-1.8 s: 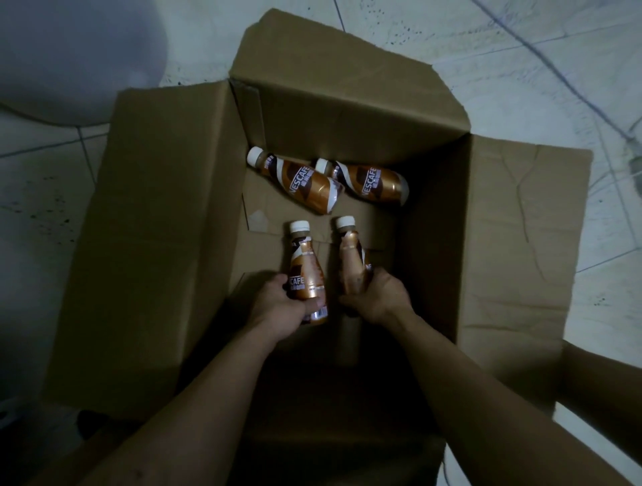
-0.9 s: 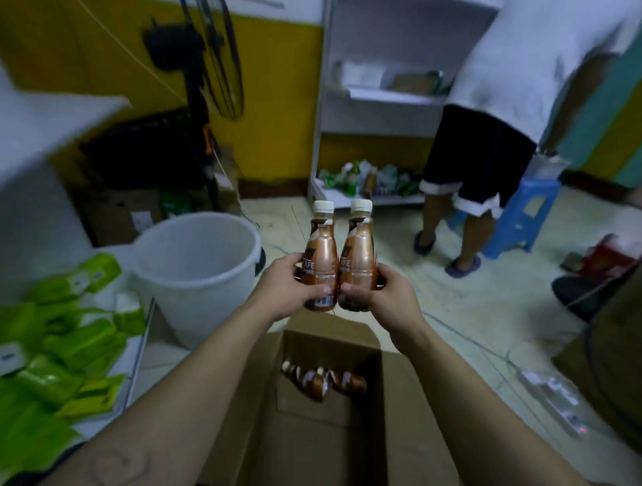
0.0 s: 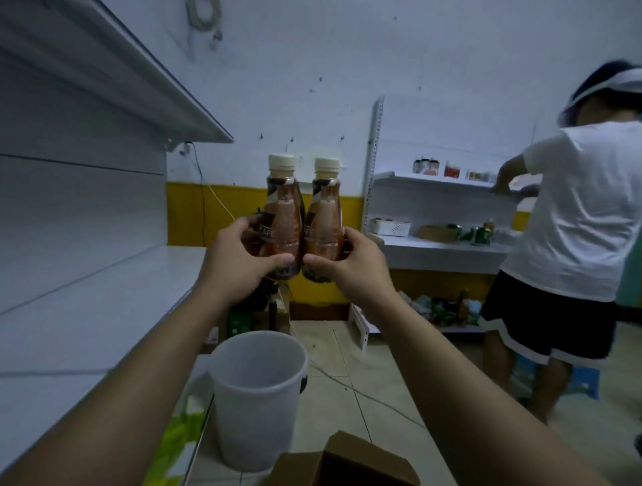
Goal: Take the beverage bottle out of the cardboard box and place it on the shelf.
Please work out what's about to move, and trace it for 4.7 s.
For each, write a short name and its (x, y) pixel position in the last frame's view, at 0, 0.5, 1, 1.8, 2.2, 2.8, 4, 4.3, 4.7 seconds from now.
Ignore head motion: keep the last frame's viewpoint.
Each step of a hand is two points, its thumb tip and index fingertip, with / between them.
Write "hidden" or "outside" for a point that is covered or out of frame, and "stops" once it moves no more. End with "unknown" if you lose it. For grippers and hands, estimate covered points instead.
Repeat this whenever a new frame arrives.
brown Nescafe coffee bottle: (281, 217) (150, 234) outside outside outside outside outside outside hidden
brown Nescafe coffee bottle: (323, 220) (201, 236) outside outside outside outside outside outside hidden
left hand: (295, 255)/(265, 215) (168, 276)/(133, 231) outside outside outside outside (59, 359)/(35, 319) (226, 340)/(209, 307) (346, 373)/(334, 343)
right hand: (303, 256)/(321, 232) (176, 283)/(192, 258) outside outside outside outside (85, 355)/(114, 290) (227, 347)/(242, 296) (350, 389)/(360, 350)

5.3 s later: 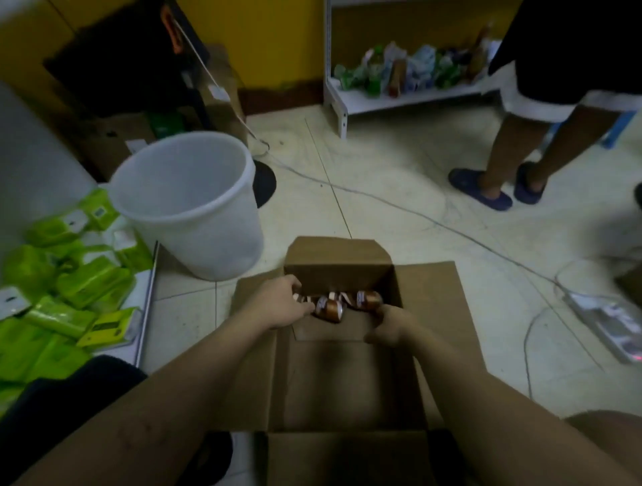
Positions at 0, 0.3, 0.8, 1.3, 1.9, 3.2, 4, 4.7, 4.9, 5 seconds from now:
brown Nescafe coffee bottle: (322, 307) (322, 307) (319, 303) (314, 314) (335, 349) (310, 214) hidden hidden hidden hidden
brown Nescafe coffee bottle: (361, 300) (361, 300) (352, 297) (347, 317) (362, 335) (353, 218) hidden hidden hidden hidden
left hand: (320, 305)/(305, 287) (331, 316)/(327, 315) (331, 295)/(321, 310) (327, 319)/(316, 318) (343, 366)/(329, 353) (324, 248)/(311, 216) unknown
right hand: (362, 337)/(373, 310) (350, 317)/(362, 301) (364, 314)/(366, 286) (347, 329)/(360, 320) (358, 349)/(366, 336) (341, 265)/(341, 244) unknown

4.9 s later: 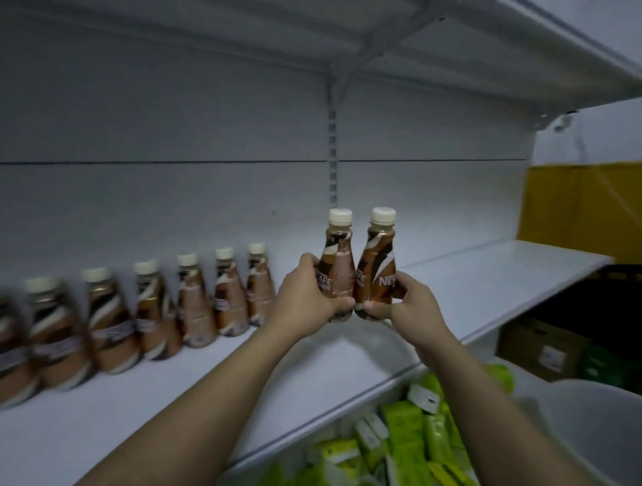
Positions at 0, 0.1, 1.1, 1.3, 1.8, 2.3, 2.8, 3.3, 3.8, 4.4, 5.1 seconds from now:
brown Nescafe coffee bottle: (336, 265) (309, 270) (295, 277) (292, 278) (287, 274) (285, 274) (285, 274) (275, 281) stops
brown Nescafe coffee bottle: (376, 265) (345, 270) (323, 275) (320, 274) (310, 271) stops
brown Nescafe coffee bottle: (12, 353) (12, 353) (12, 353) (12, 353) (12, 353) (12, 353) (12, 353) (12, 353) (12, 353) outside outside
brown Nescafe coffee bottle: (57, 336) (57, 336) (57, 336) (57, 336) (57, 336) (57, 336) (57, 336) (57, 336) (57, 336) (57, 336) (18, 338)
left hand: (359, 300)/(328, 267) (331, 304)/(302, 276) (305, 305)/(283, 289) (295, 305)/(278, 285) (297, 303)/(293, 299) (299, 308)/(301, 295) (301, 310)/(301, 298) (227, 330)/(210, 300) outside (25, 376)/outside (25, 377)/outside
right hand: (363, 311)/(371, 284) (335, 315)/(340, 290) (314, 303)/(327, 285) (322, 303)/(330, 283) (314, 294)/(318, 276) (309, 300)/(311, 286) (305, 296)/(332, 275) (249, 314)/(265, 274) (71, 339)/(81, 290) outside/(41, 244) (33, 356)/(62, 270)

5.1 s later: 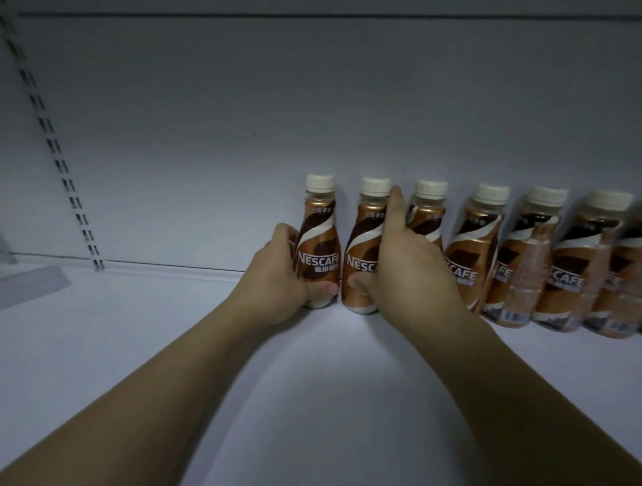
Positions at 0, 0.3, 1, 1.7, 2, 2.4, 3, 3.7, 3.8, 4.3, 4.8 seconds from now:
brown Nescafe coffee bottle: (580, 265) (580, 265) (580, 265) (580, 265) (580, 265) (580, 265) (580, 265) (580, 265) (580, 265) (586, 262) (566, 260)
brown Nescafe coffee bottle: (317, 243) (307, 242) (318, 272) stops
brown Nescafe coffee bottle: (366, 248) (352, 246) (357, 253) stops
brown Nescafe coffee bottle: (425, 218) (425, 218) (425, 218) (430, 249) (421, 246) (410, 247) (403, 252) (437, 242) stops
brown Nescafe coffee bottle: (471, 251) (471, 251) (471, 251) (469, 254) (462, 253) (459, 252) (451, 252) (476, 232) stops
brown Nescafe coffee bottle: (522, 259) (522, 259) (522, 259) (522, 259) (522, 259) (522, 259) (522, 259) (522, 259) (522, 259) (517, 264) (507, 261)
left hand: (338, 288)/(310, 242) (326, 287)/(303, 239) (362, 213)/(348, 179) (455, 210)/(447, 180) (433, 210)/(430, 175) (430, 209)/(427, 180) (437, 209)/(434, 173) (523, 213)/(533, 158) (549, 221)/(565, 155) (566, 218)/(558, 190) (576, 211)/(538, 182)
right hand: (352, 269)/(395, 178) (342, 281)/(375, 185) (491, 170)/(500, 154) (453, 221)/(486, 206) (452, 222)/(478, 208) (443, 225)/(467, 223) (447, 233)/(461, 216) (614, 176)/outside (602, 194)/outside (564, 225)/(598, 222) (566, 225)/(586, 201)

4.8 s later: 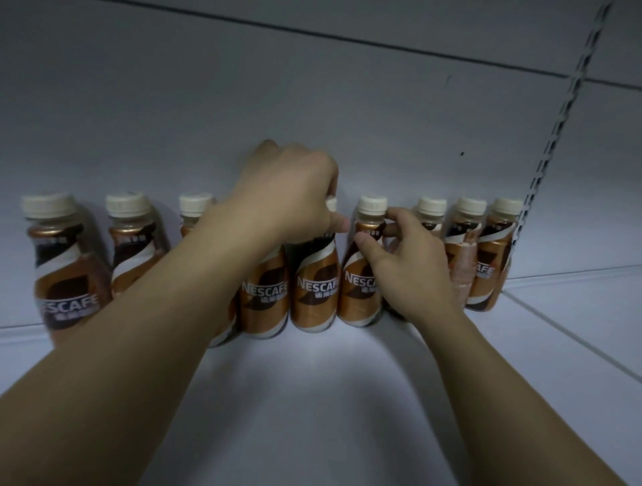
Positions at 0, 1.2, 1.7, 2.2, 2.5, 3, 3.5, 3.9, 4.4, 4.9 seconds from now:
brown Nescafe coffee bottle: (363, 264) (361, 287) stops
brown Nescafe coffee bottle: (428, 228) (425, 275) (410, 265) (406, 268) (405, 268) (406, 268) (420, 289) stops
brown Nescafe coffee bottle: (461, 251) (481, 261) (460, 262) (449, 261) (445, 261) (445, 260) (456, 274) stops
brown Nescafe coffee bottle: (494, 256) (494, 256) (494, 256) (494, 256) (494, 256) (494, 256) (494, 256) (508, 258) (502, 262) (502, 262)
brown Nescafe coffee bottle: (315, 271) (321, 239) stops
left hand: (360, 219)/(333, 192) (437, 232)/(463, 183) (440, 229)/(431, 198) (442, 213)/(408, 195) (441, 211)/(405, 195) (443, 215)/(404, 196) (490, 204)/(483, 163) (512, 204)/(516, 172) (507, 214)/(495, 197) (496, 209)/(492, 198)
right hand: (359, 231)/(376, 207) (463, 209)/(479, 210) (437, 232)/(465, 227) (445, 241)/(448, 217) (448, 239)/(454, 231) (447, 237)/(454, 231) (504, 228)/(518, 223) (473, 259)/(501, 235) (480, 273)/(483, 246) (469, 279)/(482, 255)

